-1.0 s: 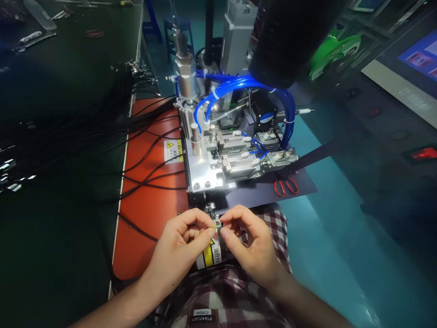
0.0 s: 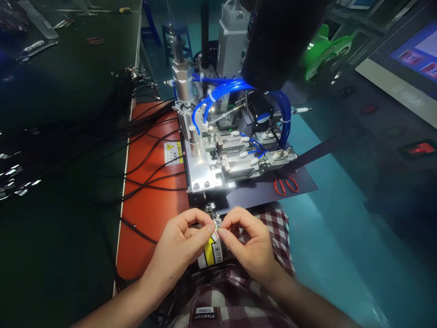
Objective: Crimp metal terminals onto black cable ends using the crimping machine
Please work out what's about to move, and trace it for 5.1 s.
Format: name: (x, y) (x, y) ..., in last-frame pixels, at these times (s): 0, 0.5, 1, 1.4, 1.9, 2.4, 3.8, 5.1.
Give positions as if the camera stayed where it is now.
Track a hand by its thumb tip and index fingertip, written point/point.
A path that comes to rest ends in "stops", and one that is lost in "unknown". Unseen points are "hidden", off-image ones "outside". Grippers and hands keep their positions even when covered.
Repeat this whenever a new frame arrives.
left hand: (217, 222)/(212, 231) (219, 225)/(215, 233) (222, 231)/(219, 237) (221, 228)/(218, 231) (223, 236)/(222, 241) (218, 224)/(214, 230) (218, 230)/(218, 232) (221, 227)/(214, 233)

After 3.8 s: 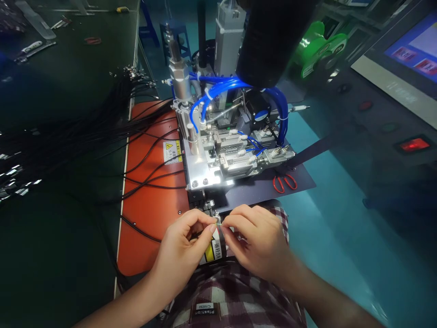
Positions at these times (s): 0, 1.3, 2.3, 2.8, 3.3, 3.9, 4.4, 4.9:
right hand: (226, 226)/(225, 232) (219, 219)/(219, 223) (220, 222)/(221, 228) (215, 222)/(219, 226) (217, 221)/(220, 228) (214, 222)/(218, 226) (218, 218)/(219, 223) (219, 215)/(221, 222)

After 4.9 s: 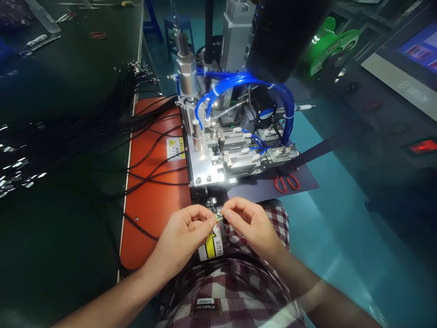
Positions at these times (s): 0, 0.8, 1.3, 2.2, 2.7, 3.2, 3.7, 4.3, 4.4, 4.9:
black cable with stripped end: (141, 230) (146, 218) (149, 203) (151, 201) (149, 201) (147, 202) stops
left hand: (220, 217)/(216, 226) (214, 221)/(219, 222) (201, 207)/(212, 201) (200, 210)/(214, 199) (203, 209)/(212, 199) (200, 210)/(212, 200) (200, 210)/(211, 200) (194, 211)/(211, 200) (194, 211)/(211, 200) (198, 209)/(209, 205)
right hand: (222, 212)/(224, 219) (221, 215)/(225, 222) (217, 196)/(219, 202) (217, 196)/(220, 202) (217, 196)/(220, 203) (217, 197)/(220, 203) (217, 196)/(218, 202) (216, 196)/(218, 203) (215, 195)/(219, 203) (219, 195)/(218, 197)

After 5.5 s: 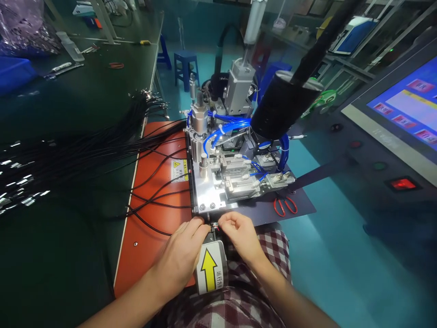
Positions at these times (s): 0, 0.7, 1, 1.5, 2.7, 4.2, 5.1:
black cable with stripped end: hidden hidden hidden hidden hidden (118, 268) (147, 249)
left hand: (201, 236)/(212, 234) (202, 234)/(213, 228) (199, 236)/(211, 227) (196, 239)/(208, 228) (205, 238)/(217, 231) (148, 327)/(162, 317) (226, 250)/(232, 254)
right hand: (219, 223)/(219, 226) (220, 228)/(221, 234) (221, 223)/(224, 231) (218, 218)/(221, 228) (219, 219)/(221, 228) (246, 226)/(246, 238) (244, 239)/(235, 247)

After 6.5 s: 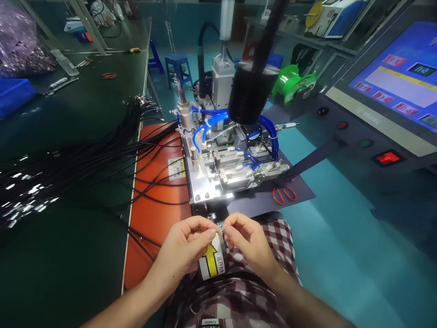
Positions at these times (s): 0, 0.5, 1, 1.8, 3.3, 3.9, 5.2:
black cable with stripped end: (145, 239) (146, 238) (148, 239) (147, 240) (152, 223) stops
left hand: (219, 227)/(217, 234) (219, 229)/(218, 238) (222, 231)/(218, 239) (221, 229)/(218, 234) (203, 225)/(212, 217) stops
right hand: (223, 227)/(225, 236) (223, 226)/(225, 235) (223, 223)/(225, 234) (220, 226)/(223, 233) (217, 210)/(221, 218) stops

